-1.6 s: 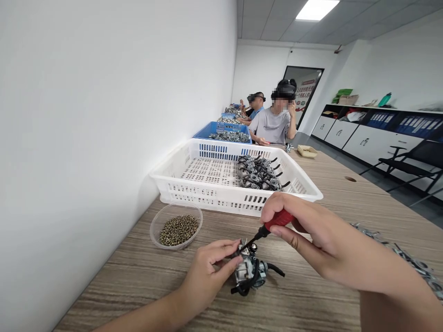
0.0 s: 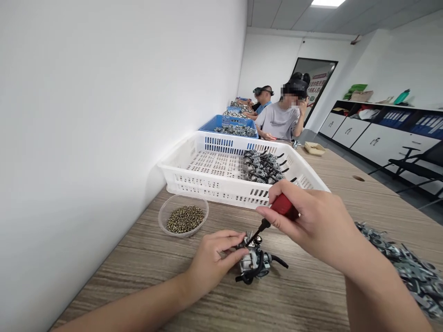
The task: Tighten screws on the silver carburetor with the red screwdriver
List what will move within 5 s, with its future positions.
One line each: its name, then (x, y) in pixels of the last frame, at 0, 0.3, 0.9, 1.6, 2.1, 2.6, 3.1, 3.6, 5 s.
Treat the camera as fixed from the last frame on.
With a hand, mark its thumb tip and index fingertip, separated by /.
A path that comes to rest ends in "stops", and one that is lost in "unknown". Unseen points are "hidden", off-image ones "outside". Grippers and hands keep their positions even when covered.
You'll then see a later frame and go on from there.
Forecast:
red-handled screwdriver: (275, 213) (272, 214) (271, 214) (265, 210) (273, 213) (271, 210) (275, 209) (277, 218) (276, 218)
left hand: (248, 251)/(251, 241) (249, 251)/(250, 239) (247, 251)/(251, 239) (243, 246)/(242, 243) (245, 248)/(248, 247) (244, 249)/(246, 248) (245, 250)/(242, 249) (247, 252)/(236, 243) (251, 258)/(236, 249)
right hand: (259, 212)/(274, 208) (266, 214)/(270, 210) (265, 215)/(264, 208) (257, 213)/(260, 200) (272, 217)/(268, 205) (264, 219)/(264, 202) (263, 203)/(275, 205) (264, 208)/(268, 206) (259, 212)/(276, 212)

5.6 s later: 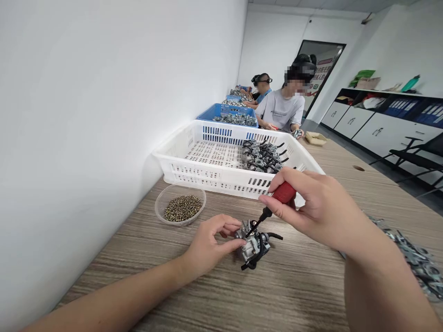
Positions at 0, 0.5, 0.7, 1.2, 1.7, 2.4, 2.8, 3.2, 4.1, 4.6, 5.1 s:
red-handled screwdriver: (275, 203) (275, 205) (275, 202) (275, 205) (276, 205) (295, 206) (291, 205) (285, 216) (273, 221) (282, 218) (282, 219)
silver carburetor with black hoses: (253, 245) (254, 245) (254, 245) (254, 245) (254, 244) (253, 239) stops
left hand: (246, 242)/(241, 229) (245, 241)/(245, 234) (244, 241)/(245, 234) (245, 241)/(244, 234) (244, 240)/(244, 234) (241, 240)/(246, 223) (240, 239)/(240, 231) (250, 268)/(239, 269) (245, 261)/(243, 261) (237, 254)/(241, 253) (235, 248)/(241, 249)
right hand: (263, 200)/(276, 198) (265, 206)/(273, 202) (266, 205)/(275, 197) (269, 206)/(275, 204) (270, 206)/(277, 204) (288, 206)/(294, 202) (283, 205)/(292, 203) (278, 218)/(284, 216) (272, 226)/(273, 225) (279, 222)/(279, 218) (278, 224)/(279, 220)

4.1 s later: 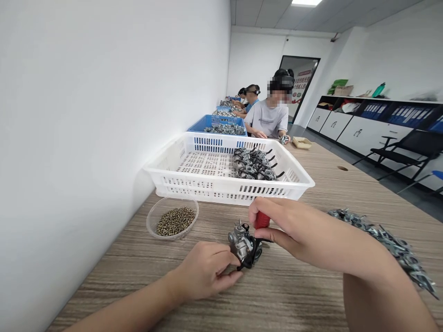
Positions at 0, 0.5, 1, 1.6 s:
silver carburetor with black hoses: (244, 245) (245, 244) (246, 244) (231, 255)
left hand: (240, 270)/(237, 271) (231, 264)/(235, 263) (229, 257)/(235, 258) (224, 245)/(228, 245)

